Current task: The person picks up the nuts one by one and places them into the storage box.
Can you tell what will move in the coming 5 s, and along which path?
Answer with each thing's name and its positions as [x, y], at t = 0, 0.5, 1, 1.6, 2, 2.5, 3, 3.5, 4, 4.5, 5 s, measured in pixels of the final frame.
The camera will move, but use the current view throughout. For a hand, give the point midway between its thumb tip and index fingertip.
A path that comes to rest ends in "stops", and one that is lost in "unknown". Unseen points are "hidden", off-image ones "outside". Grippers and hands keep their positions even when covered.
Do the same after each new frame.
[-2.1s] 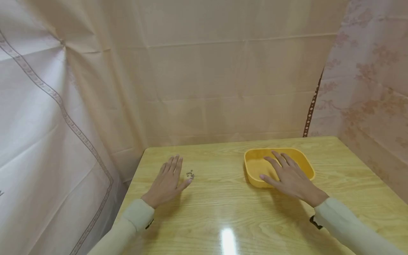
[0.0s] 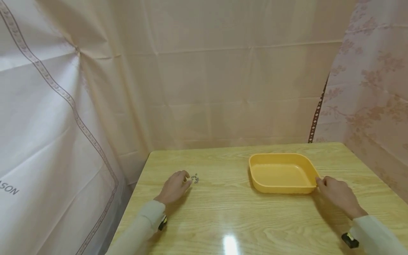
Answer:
small metal nut: [192, 180] [192, 180] [193, 181] [193, 181] [193, 182] [192, 182] [191, 182] [192, 181] [194, 180] [198, 180] [202, 179]
left hand: [192, 180] [195, 183] [197, 184] [195, 186] [194, 187] [195, 186] [194, 183] [195, 183] [196, 183] [199, 182] [203, 180]

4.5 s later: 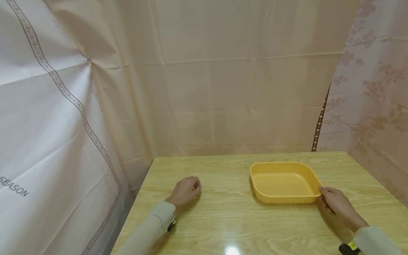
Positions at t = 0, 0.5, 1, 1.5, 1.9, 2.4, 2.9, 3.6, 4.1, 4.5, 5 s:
small metal nut: [200, 186] [205, 185] [207, 184] [210, 184] [213, 183] [219, 180] [225, 178] [229, 175] [235, 175] [240, 175] [247, 176]
left hand: [202, 188] [206, 186] [208, 186] [210, 185] [214, 184] [220, 181] [226, 179] [230, 175] [236, 176] [241, 175] [248, 177]

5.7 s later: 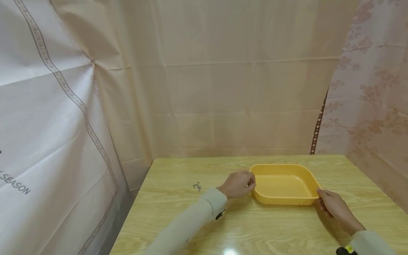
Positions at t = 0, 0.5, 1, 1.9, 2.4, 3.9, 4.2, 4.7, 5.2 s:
small metal nut: [255, 183] [257, 186] [257, 186] [285, 195] stops
left hand: [255, 184] [257, 187] [257, 188] [255, 186] [233, 183] [191, 186] [195, 188] stops

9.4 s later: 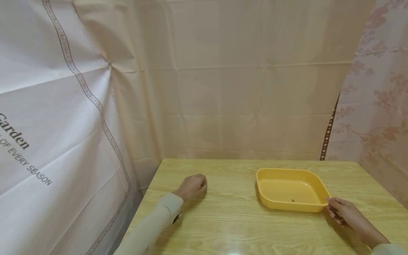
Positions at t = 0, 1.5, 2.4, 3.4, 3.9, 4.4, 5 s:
small metal nut: [206, 186] [222, 180] [230, 180] [240, 180] [248, 182] [251, 182] [259, 184]
left hand: [207, 186] [222, 180] [231, 179] [240, 180] [247, 182] [252, 182] [259, 186]

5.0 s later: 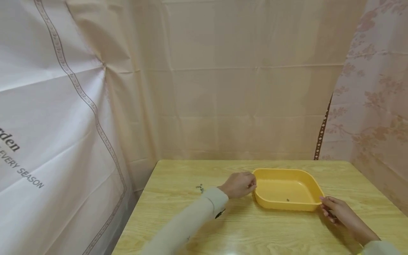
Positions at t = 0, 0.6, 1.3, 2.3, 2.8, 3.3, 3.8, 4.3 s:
small metal nut: [255, 184] [260, 190] [260, 190] hidden hidden hidden hidden hidden
left hand: [255, 187] [261, 192] [260, 190] [234, 186] [224, 185] [213, 184] [201, 185] [199, 187]

